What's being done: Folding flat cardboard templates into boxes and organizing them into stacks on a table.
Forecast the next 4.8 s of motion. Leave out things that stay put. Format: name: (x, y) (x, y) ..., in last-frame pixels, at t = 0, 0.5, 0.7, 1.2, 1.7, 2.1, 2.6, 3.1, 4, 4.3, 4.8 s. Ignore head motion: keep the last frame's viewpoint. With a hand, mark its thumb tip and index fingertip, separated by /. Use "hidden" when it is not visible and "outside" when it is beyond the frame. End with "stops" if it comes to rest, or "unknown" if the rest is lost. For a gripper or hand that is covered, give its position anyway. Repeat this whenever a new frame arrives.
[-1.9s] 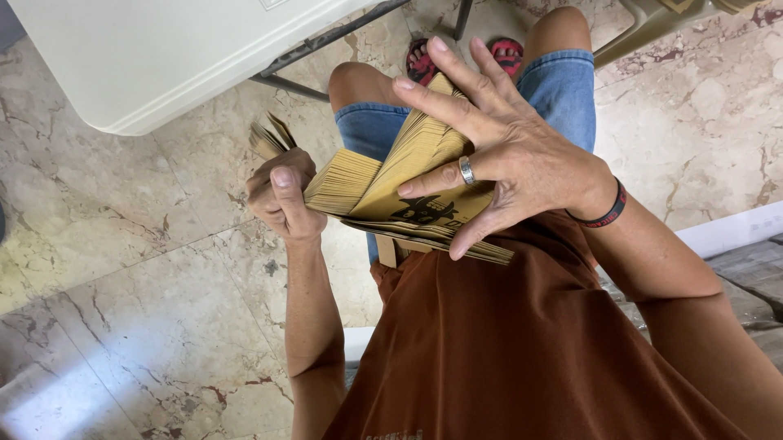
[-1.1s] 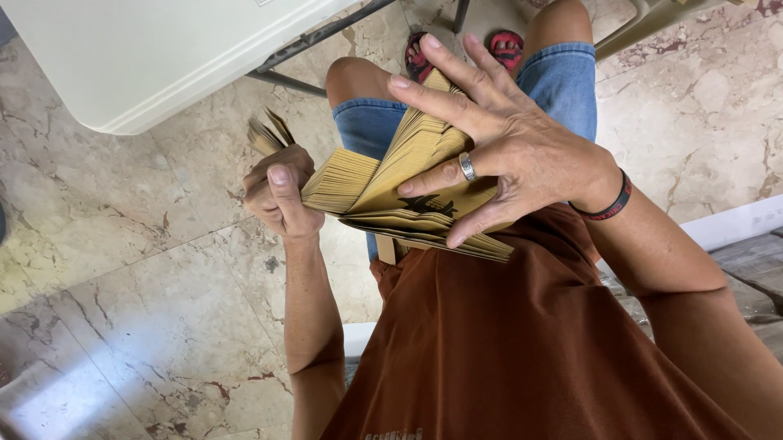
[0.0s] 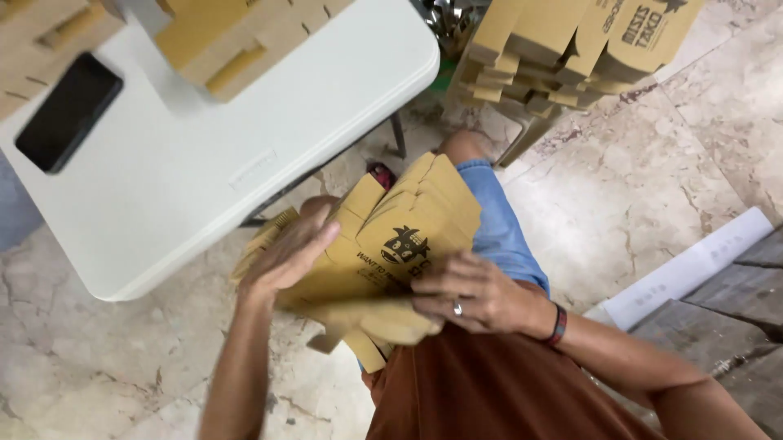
stack of flat cardboard box templates: (361, 251) (377, 269) (380, 265) (372, 277) (371, 300) (381, 309) (379, 279) (390, 215) outside outside outside
few loose cardboard box templates: (373, 320) (574, 93) outside outside stops
left hand: (327, 218)/(336, 220) (352, 252)/(339, 202) (358, 262)/(344, 208) (338, 278)/(329, 234) (342, 302)/(337, 247) (401, 281)/(415, 228) (350, 347)/(273, 348) (165, 424)/(184, 299) (171, 77)/(50, 16) (187, 102)/(133, 60) outside
right hand: (431, 316)/(414, 308) (704, 92)/(717, 67) outside (514, 176)/(519, 134) (494, 168)/(468, 111) (336, 275)/(397, 250) (362, 293)/(330, 268) (440, 185)/(492, 146) outside outside outside

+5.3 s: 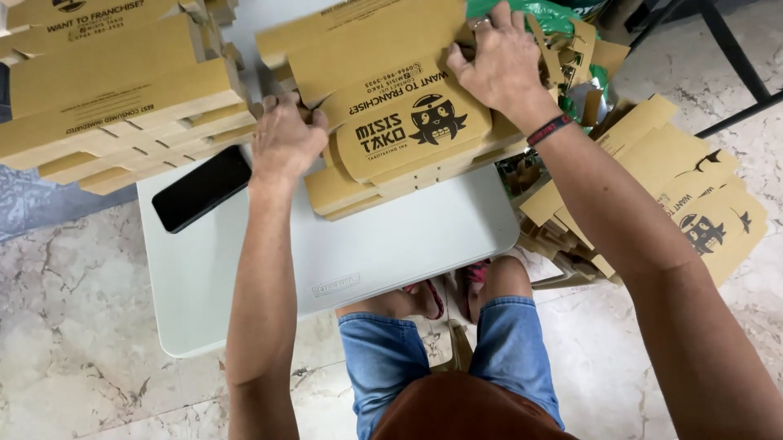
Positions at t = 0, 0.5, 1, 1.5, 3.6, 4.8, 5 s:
stack of flat cardboard box templates: (385, 83) (391, 86) (392, 82) (371, 71) stops
left hand: (318, 113)/(299, 105) outside/(354, 14) outside/(359, 10) (441, 47)/(445, 23) (582, 232)/(555, 195) (583, 226)/(552, 186) (579, 223)/(550, 184)
right hand: (451, 47)/(478, 38) (436, 217)/(448, 215) (410, 192)/(437, 201) (561, 276)/(548, 287) unknown

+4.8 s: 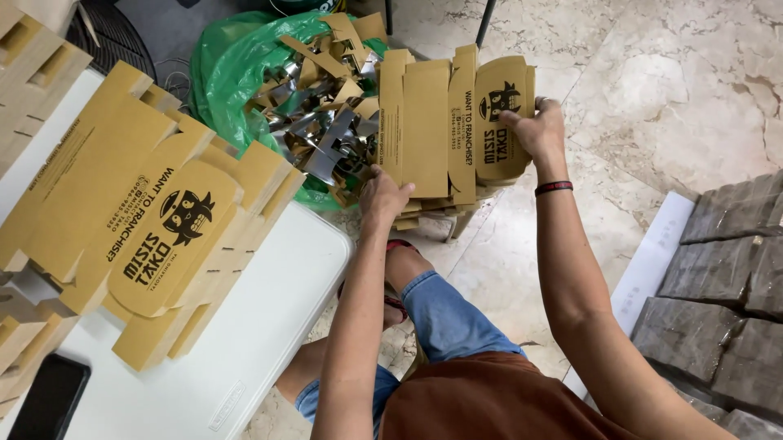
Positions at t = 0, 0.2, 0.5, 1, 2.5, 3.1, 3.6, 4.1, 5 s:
stack of flat cardboard box templates: (453, 126) (453, 131) (453, 130) (451, 127) hidden (179, 392) (158, 362) (149, 346) (172, 371)
left hand: (412, 186)/(373, 169) (409, 184)/(371, 168) (410, 188)/(371, 173) (410, 184)/(370, 168) (356, 324)/(248, 320) outside (171, 409)/(150, 406) (178, 388)/(157, 390) (187, 396)/(176, 410)
right hand: (497, 113)/(522, 109) (498, 112)/(530, 100) (492, 108)/(498, 121) (488, 121)/(507, 127) unknown

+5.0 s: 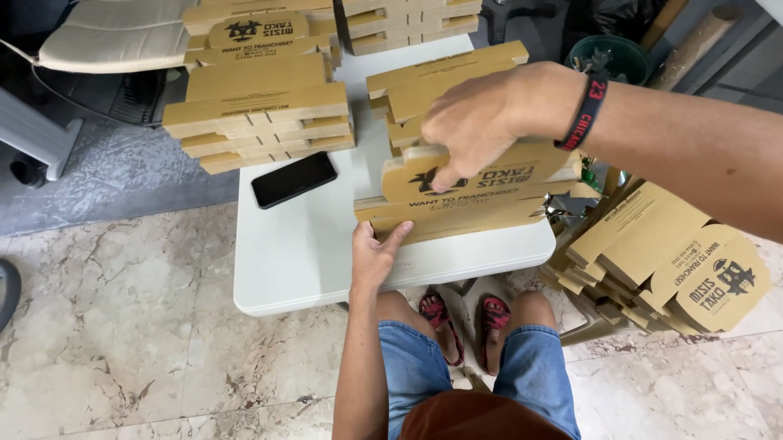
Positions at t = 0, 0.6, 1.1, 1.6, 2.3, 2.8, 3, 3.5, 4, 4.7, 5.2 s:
stack of flat cardboard box templates: (465, 193) (486, 275) (474, 371) (466, 391) (431, 385) (435, 417) (440, 415) (435, 405) (439, 404) stops
left hand: (408, 226)/(390, 229) (398, 298)/(392, 316) (422, 335)/(413, 346) (401, 369)/(410, 349) (368, 383)/(367, 364) (423, 354)/(417, 331) (427, 332)/(420, 353) (401, 329)/(401, 363) (414, 330)/(407, 368) stops
right hand: (434, 196)/(471, 162) (548, 247)/(591, 260) (549, 326)/(563, 322) (495, 322)/(481, 342) (456, 337)/(498, 344) (443, 379)/(483, 381) (437, 382)/(474, 380) (434, 387)/(470, 377) (481, 373)/(499, 350) (424, 359)/(442, 337) (408, 360)/(424, 338)

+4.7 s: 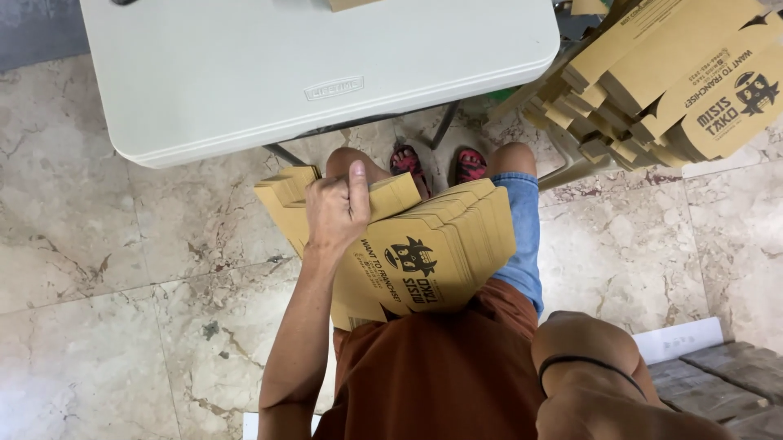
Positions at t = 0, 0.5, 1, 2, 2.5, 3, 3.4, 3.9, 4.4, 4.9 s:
stack of flat cardboard box templates: (391, 247) (393, 250) (388, 253) (403, 284) (406, 273) (405, 275) (406, 276) (404, 269) (400, 266) (396, 264)
left hand: (359, 170)/(354, 216) (360, 170)/(353, 216) (343, 176)/(346, 217) (288, 221)/(309, 261) (290, 221)/(301, 260) (293, 220)/(302, 260) (297, 221)/(306, 261) (300, 212)/(307, 252) stops
right hand: (337, 188)/(369, 153) (275, 179)/(316, 141) unknown

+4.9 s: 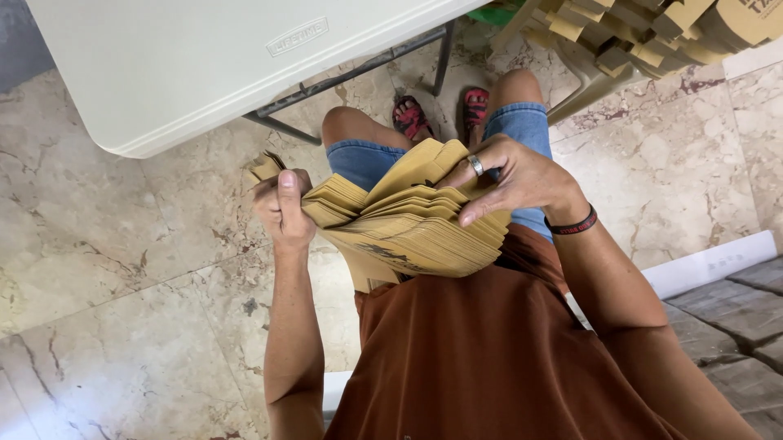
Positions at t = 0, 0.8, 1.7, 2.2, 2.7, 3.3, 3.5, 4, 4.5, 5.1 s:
left hand: (287, 176)/(306, 215) (285, 176)/(306, 212) (285, 178)/(306, 213) (290, 176)/(288, 217) (290, 177)/(289, 219) (294, 175)/(291, 217) stops
right hand: (460, 227)/(440, 195) (454, 247)/(428, 198) (442, 190)/(425, 162) (446, 244)/(417, 183) (449, 240)/(420, 185) (455, 217)/(417, 192) (440, 250)/(415, 190) (446, 241)/(418, 191) (433, 205)/(417, 185) (434, 258)/(410, 197)

